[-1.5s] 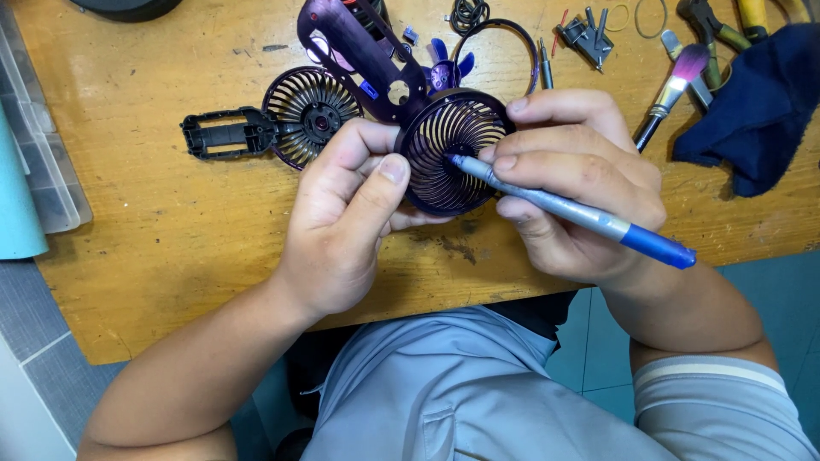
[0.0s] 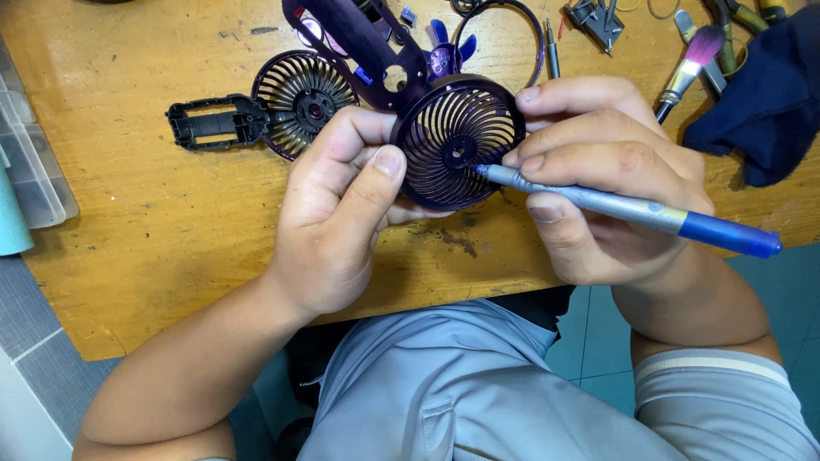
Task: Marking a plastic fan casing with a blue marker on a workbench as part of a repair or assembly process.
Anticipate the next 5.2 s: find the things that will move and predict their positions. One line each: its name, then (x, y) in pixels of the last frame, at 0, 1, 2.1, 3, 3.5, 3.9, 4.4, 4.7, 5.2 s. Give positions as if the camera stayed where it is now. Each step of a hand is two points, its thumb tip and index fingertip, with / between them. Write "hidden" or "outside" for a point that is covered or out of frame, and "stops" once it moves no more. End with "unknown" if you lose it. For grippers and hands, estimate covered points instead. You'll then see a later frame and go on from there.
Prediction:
blue and silver marker: (628, 210) (636, 202) (598, 206) (610, 205) (588, 205) (594, 200) (604, 184) (603, 184) (602, 191)
left hand: (396, 159)/(417, 145) (394, 160)/(417, 142) (399, 157)/(420, 148) (412, 161)/(424, 154) (416, 164)/(424, 160) (413, 167)/(427, 155) (420, 161)/(429, 157) (421, 161)/(428, 157) (411, 161)/(423, 155)
right hand: (537, 195)/(527, 171) (545, 184)/(543, 155) (518, 190)/(521, 155) (518, 190)/(515, 167) (509, 198)/(500, 175) (515, 188)/(512, 158) (521, 168)/(517, 154) (521, 170)/(517, 156) (523, 175)/(518, 160)

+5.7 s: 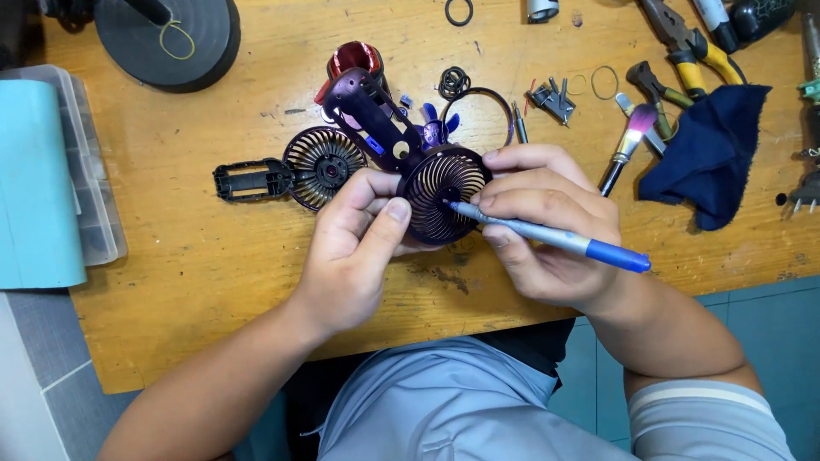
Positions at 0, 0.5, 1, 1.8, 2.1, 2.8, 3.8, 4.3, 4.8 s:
purple fan casing with grille and handle: (420, 165) (421, 166) (421, 166) (420, 167) (418, 166) (424, 168) (422, 199) stops
blue and silver marker: (550, 236) (557, 231) (557, 237) (560, 245) (554, 247) (604, 215) (545, 246) stops
left hand: (404, 207)/(415, 197) (406, 208)/(417, 199) (406, 209)/(418, 199) (405, 207)/(417, 200) (404, 208)/(416, 200) (400, 205)/(416, 197) (383, 173)/(431, 157) (392, 187)/(429, 162) (398, 195)/(424, 162)
right hand: (489, 231)/(483, 208) (495, 222)/(491, 201) (492, 222)/(490, 207) (496, 235)/(489, 212) (490, 240)/(482, 216) (547, 207)/(533, 186) (490, 237)/(493, 210) (479, 241)/(482, 212) (484, 244)/(482, 212)

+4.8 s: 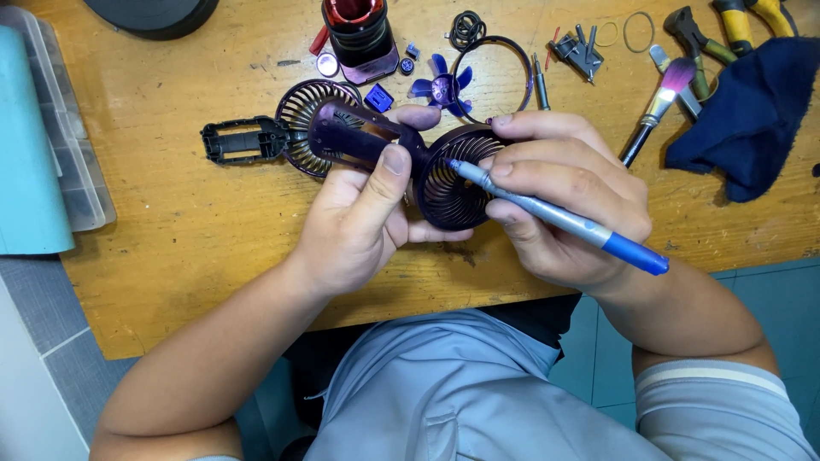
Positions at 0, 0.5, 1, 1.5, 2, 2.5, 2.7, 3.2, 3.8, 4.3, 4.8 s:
purple fan casing with grille and handle: (429, 161) (431, 157) (431, 159) (430, 161) (430, 162) (427, 162) (426, 164) (425, 162) (420, 159) (403, 150) (405, 152)
blue and silver marker: (560, 216) (569, 206) (568, 201) (569, 201) (568, 204) (583, 199) (583, 198) (592, 193) (604, 191) (625, 178) (610, 194)
left hand: (400, 154)/(430, 119) (412, 160)/(424, 115) (415, 165)/(426, 125) (414, 167)/(425, 129) (415, 169)/(422, 128) (411, 165)/(417, 128) (411, 165)/(417, 129) (408, 165)/(417, 127) (403, 160)/(412, 122) (389, 133)/(416, 109) (394, 136)/(422, 106)
right hand: (494, 210)/(494, 175) (507, 195)/(513, 163) (505, 189)/(506, 160) (507, 179)/(510, 155) (506, 185)/(511, 160) (518, 173)/(519, 152) (519, 174)/(522, 152) (525, 163)/(530, 149) (535, 159)/(540, 145) (551, 165)/(549, 144) (532, 173)/(531, 155)

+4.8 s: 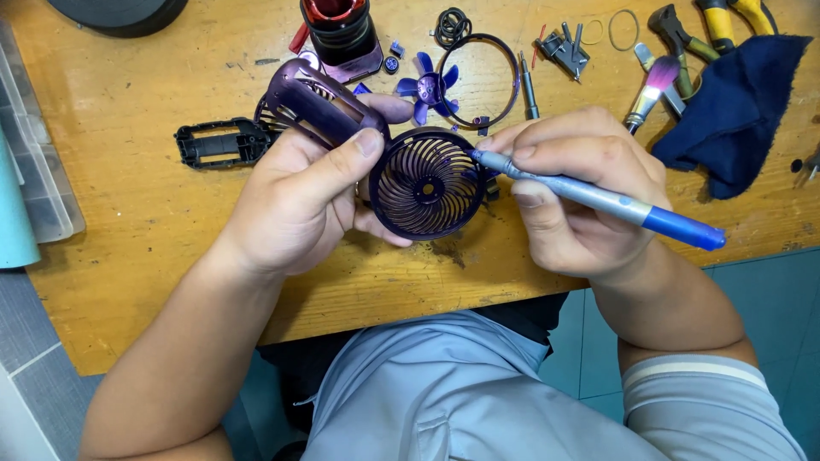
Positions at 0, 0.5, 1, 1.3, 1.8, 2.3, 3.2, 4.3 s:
purple fan casing with grille and handle: (389, 156) (389, 156) (388, 155) (388, 156) (387, 153) (379, 148) (375, 140) (371, 134)
blue and silver marker: (598, 199) (603, 196) (615, 199) (624, 198) (632, 205) (625, 213) (619, 219) (606, 228)
left hand: (378, 140)/(407, 108) (376, 141)/(405, 109) (376, 139)/(405, 107) (374, 138)/(404, 108) (370, 136)/(399, 106) (360, 130)/(393, 97) (353, 123)/(386, 84) (346, 122)/(371, 81)
right hand: (520, 177)/(519, 159) (523, 173)/(525, 158) (529, 173)/(533, 164) (536, 179)/(536, 163) (537, 186)/(532, 176) (536, 194)/(531, 180) (533, 198)/(528, 180) (525, 213)/(520, 194)

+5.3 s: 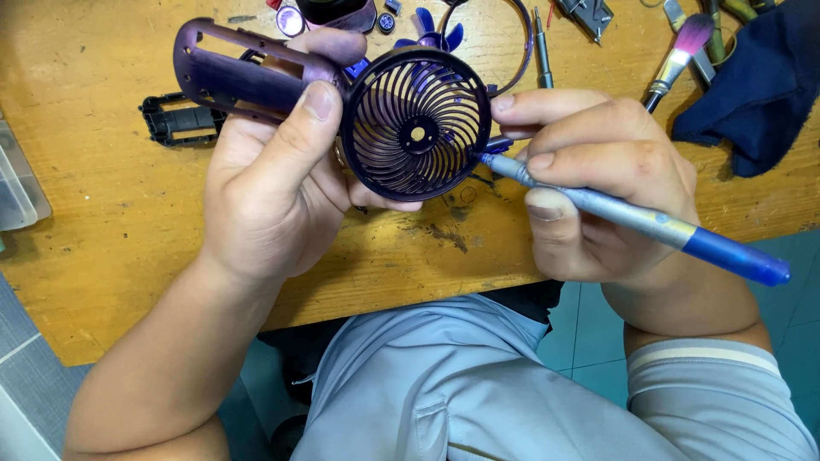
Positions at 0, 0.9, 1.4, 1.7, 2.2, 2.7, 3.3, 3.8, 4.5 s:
purple fan casing with grille and handle: (359, 106) (363, 110) (362, 108) (366, 113) (365, 110) (368, 111) (368, 112) (405, 130) (460, 160)
blue and silver marker: (634, 216) (635, 220) (628, 221) (625, 219) (599, 221) (596, 220) (606, 215) (670, 105) (732, 54)
left hand: (328, 94)/(356, 47) (329, 102)/(347, 56) (327, 102)/(347, 56) (336, 111)/(346, 61) (336, 110)/(348, 60) (339, 113)/(347, 65) (338, 115)/(351, 61) (368, 142)/(391, 77) (387, 242)/(449, 105)
right hand: (543, 192)/(541, 167) (538, 200)/(541, 167) (533, 200)/(533, 174) (531, 201)/(531, 171) (514, 208)/(510, 182) (516, 205)/(509, 178) (522, 209)/(514, 178) (626, 111)/(605, 89) (734, 49)/(682, 40)

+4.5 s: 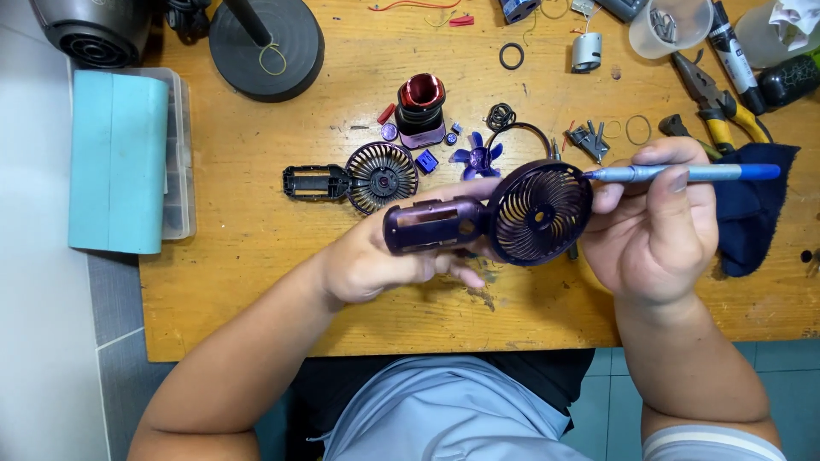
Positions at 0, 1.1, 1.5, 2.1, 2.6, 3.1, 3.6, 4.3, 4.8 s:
purple fan casing with grille and handle: (500, 219) (476, 224) (473, 222) (470, 222) (469, 219) (467, 215) (467, 212) stops
blue and silver marker: (680, 173) (673, 223) (671, 234) (673, 228) (657, 241) (655, 243) (645, 248) (652, 253) (647, 257)
left hand: (444, 269)/(494, 186) (448, 251)/(487, 197) (450, 251)/(476, 192) (446, 248)/(477, 193) (446, 245)/(477, 182) (444, 243)/(474, 180) (446, 240)/(472, 175) (449, 239)/(468, 169) (454, 238)/(469, 169)
right hand: (680, 169)/(648, 162) (621, 218)/(609, 195) (611, 227)/(602, 204) (607, 209)/(602, 197) (585, 234)/(581, 213) (588, 231)/(583, 207) (576, 235)/(573, 212) (579, 239)/(578, 219) (580, 240)/(580, 215)

